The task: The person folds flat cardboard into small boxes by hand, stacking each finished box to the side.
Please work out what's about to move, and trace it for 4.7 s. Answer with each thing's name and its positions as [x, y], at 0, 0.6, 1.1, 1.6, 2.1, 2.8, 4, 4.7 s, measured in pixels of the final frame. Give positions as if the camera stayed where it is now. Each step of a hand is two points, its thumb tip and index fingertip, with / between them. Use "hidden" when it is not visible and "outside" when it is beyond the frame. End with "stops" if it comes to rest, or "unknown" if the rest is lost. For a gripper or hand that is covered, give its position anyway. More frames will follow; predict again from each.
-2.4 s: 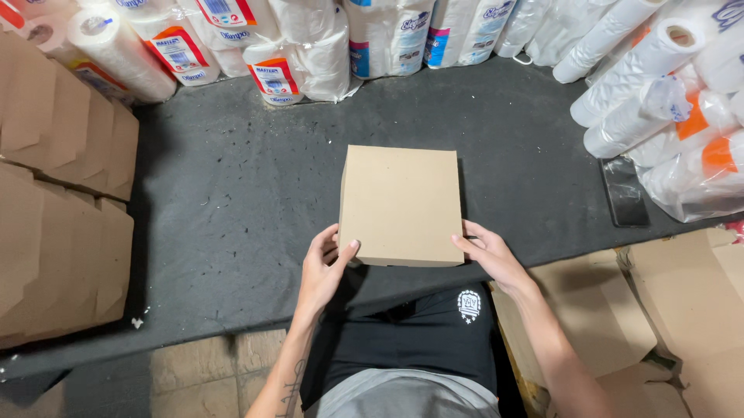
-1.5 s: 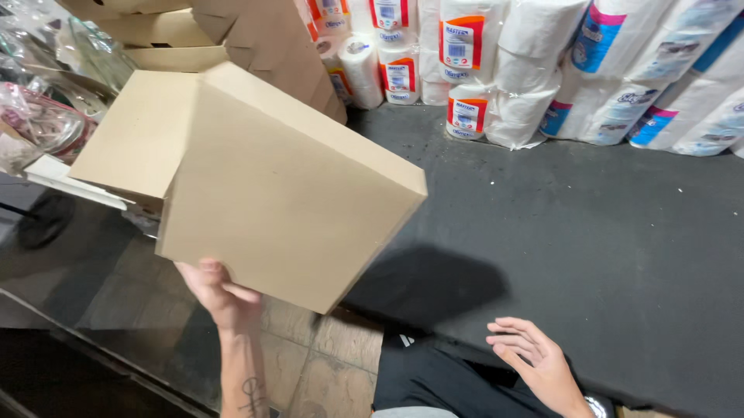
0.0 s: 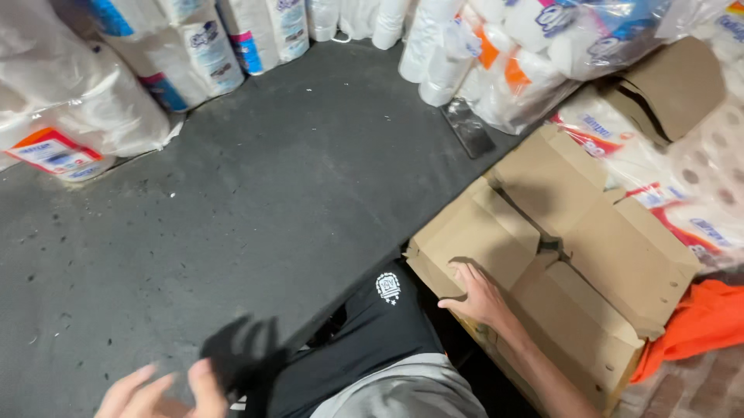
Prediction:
brown cardboard box: [529, 290] [553, 296] [712, 202] [200, 237] [242, 232] [256, 211] [247, 223] [262, 235]
left hand: [245, 387]/[223, 388] [460, 325]/[455, 294] [450, 325]/[448, 314] [425, 344]/[427, 339] [345, 316]/[343, 306] [312, 247]/[306, 240] [235, 309]/[232, 304] [192, 278]/[202, 272]
right hand: [438, 301]/[450, 268] [501, 303]/[495, 296] [677, 291]/[675, 297] [272, 267]/[234, 277] [343, 276]/[329, 248] [337, 234]/[337, 231] [278, 284]/[280, 281] [355, 266]/[366, 274]

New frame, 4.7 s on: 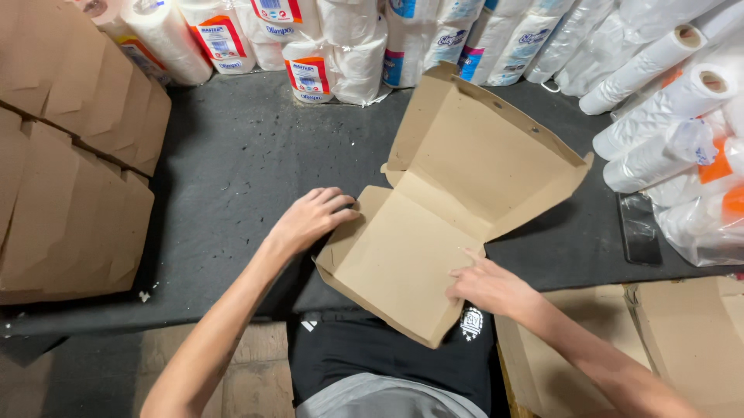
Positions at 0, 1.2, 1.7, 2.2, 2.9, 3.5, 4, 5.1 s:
brown cardboard box: [442, 209] [443, 192] [445, 189] [435, 185] [424, 179] [407, 178] [406, 174] [417, 150]
left hand: [340, 211]/[349, 211] [460, 267]/[437, 252] [455, 270]/[435, 254] [374, 232]/[380, 231] [375, 226]/[378, 219] [369, 233]/[375, 230] [330, 268]/[320, 256] [330, 231]/[324, 230]
right hand: [457, 283]/[462, 296] [516, 297]/[522, 302] [501, 284]/[509, 288] [466, 285]/[467, 276] [422, 234]/[426, 233] [406, 236]/[409, 233] [426, 231]/[427, 238] [439, 265]/[448, 266]

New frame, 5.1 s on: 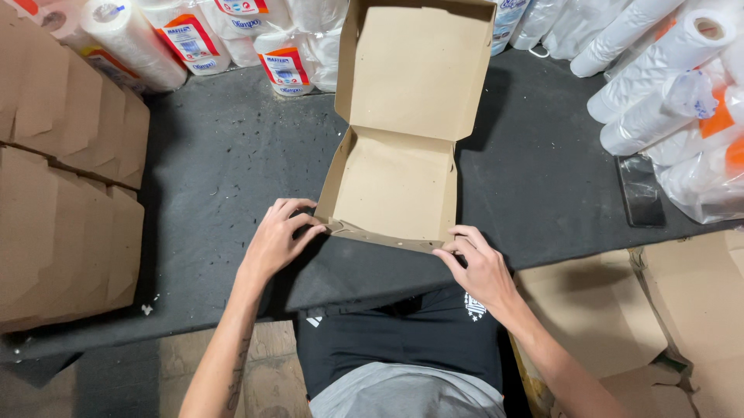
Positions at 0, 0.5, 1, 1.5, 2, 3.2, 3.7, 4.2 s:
brown cardboard box: [403, 137] [401, 136] [402, 140] [403, 194] [402, 198] outside outside hidden
left hand: [324, 230]/[318, 229] [337, 234]/[332, 233] [347, 249]/[351, 246] [330, 238]/[333, 222] [348, 235]/[343, 225] outside outside [179, 333]/[182, 322]
right hand: [438, 253]/[447, 253] [431, 248]/[442, 250] [448, 152]/[463, 128] [483, 202]/[468, 191] [445, 237]/[454, 211] [354, 332]/[339, 291] [370, 334]/[362, 312] [497, 312]/[497, 307]

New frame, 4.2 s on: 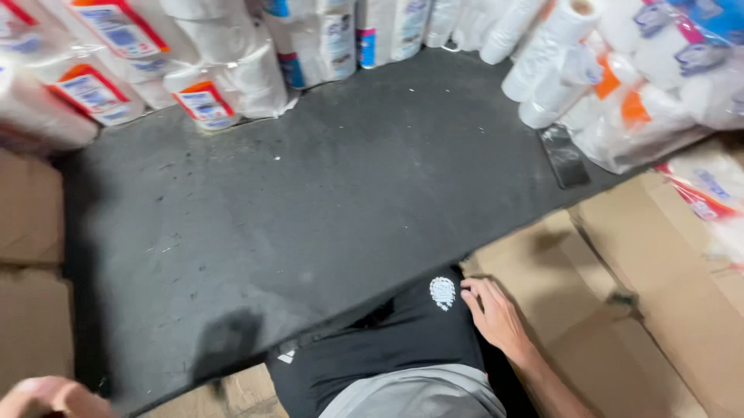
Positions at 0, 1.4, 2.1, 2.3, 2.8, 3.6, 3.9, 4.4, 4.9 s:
brown cardboard box: [570, 325] [546, 123] [363, 195] [361, 185] [367, 178] [390, 179] [387, 178] [375, 187] [354, 192]
left hand: [133, 412]/[133, 400] [452, 343]/[454, 341] [392, 274]/[389, 265] [370, 250]/[370, 243] [373, 236]/[375, 232] [297, 309]/[288, 294] [299, 279]/[297, 276] [292, 268]/[286, 265] [340, 266]/[338, 255]
right hand: [464, 298]/[462, 293] [519, 230]/[519, 227] [414, 261]/[403, 221] [431, 229]/[428, 226] [402, 229]/[392, 214] [361, 289]/[336, 257] [345, 260]/[349, 257] [370, 277]/[364, 281] [445, 218]/[443, 213]

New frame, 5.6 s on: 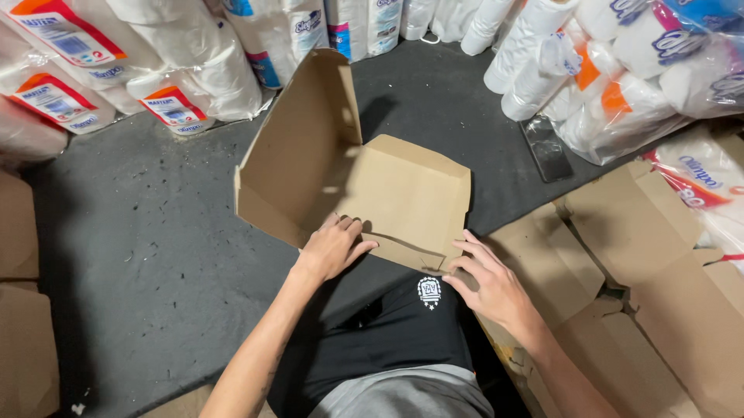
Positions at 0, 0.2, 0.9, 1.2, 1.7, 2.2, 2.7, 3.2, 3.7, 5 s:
brown cardboard box: [352, 183] [342, 185] [347, 186] [346, 188] [328, 182] [322, 168] [320, 153] [317, 148] [315, 148] [307, 150]
left hand: [376, 248]/[355, 238] [377, 249]/[354, 240] [300, 255]/[297, 242] [303, 251]/[298, 254] [297, 253]/[297, 259] [321, 308]/[311, 297] [248, 296]/[268, 280] [259, 266]/[261, 263] [257, 259]/[262, 253] [271, 261]/[271, 256]
right hand: [446, 280]/[452, 272] [447, 272]/[452, 271] [463, 246]/[468, 245] [368, 259]/[367, 242] [333, 247]/[338, 248] [368, 201]/[374, 209] [394, 279]/[392, 269] [385, 251]/[381, 238] [376, 254]/[368, 238] [379, 258]/[382, 253]

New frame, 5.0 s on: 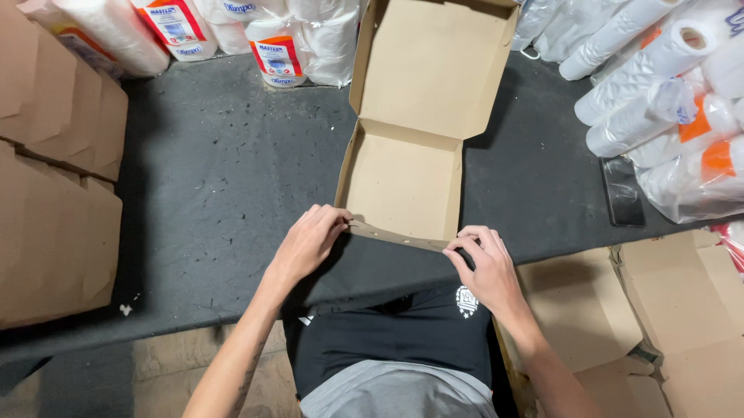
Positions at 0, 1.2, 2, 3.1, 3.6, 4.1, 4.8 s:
brown cardboard box: [409, 131] [417, 164] [400, 191] hidden hidden hidden hidden
flat brown cardboard box blank: [593, 352] [593, 352] [593, 352] [593, 352] [593, 352] [593, 352] [737, 354]
left hand: [346, 228]/[347, 223] [348, 236]/[351, 226] [335, 246]/[312, 213] unknown
right hand: [445, 254]/[451, 249] [473, 185]/[477, 160] [441, 243]/[453, 205] unknown

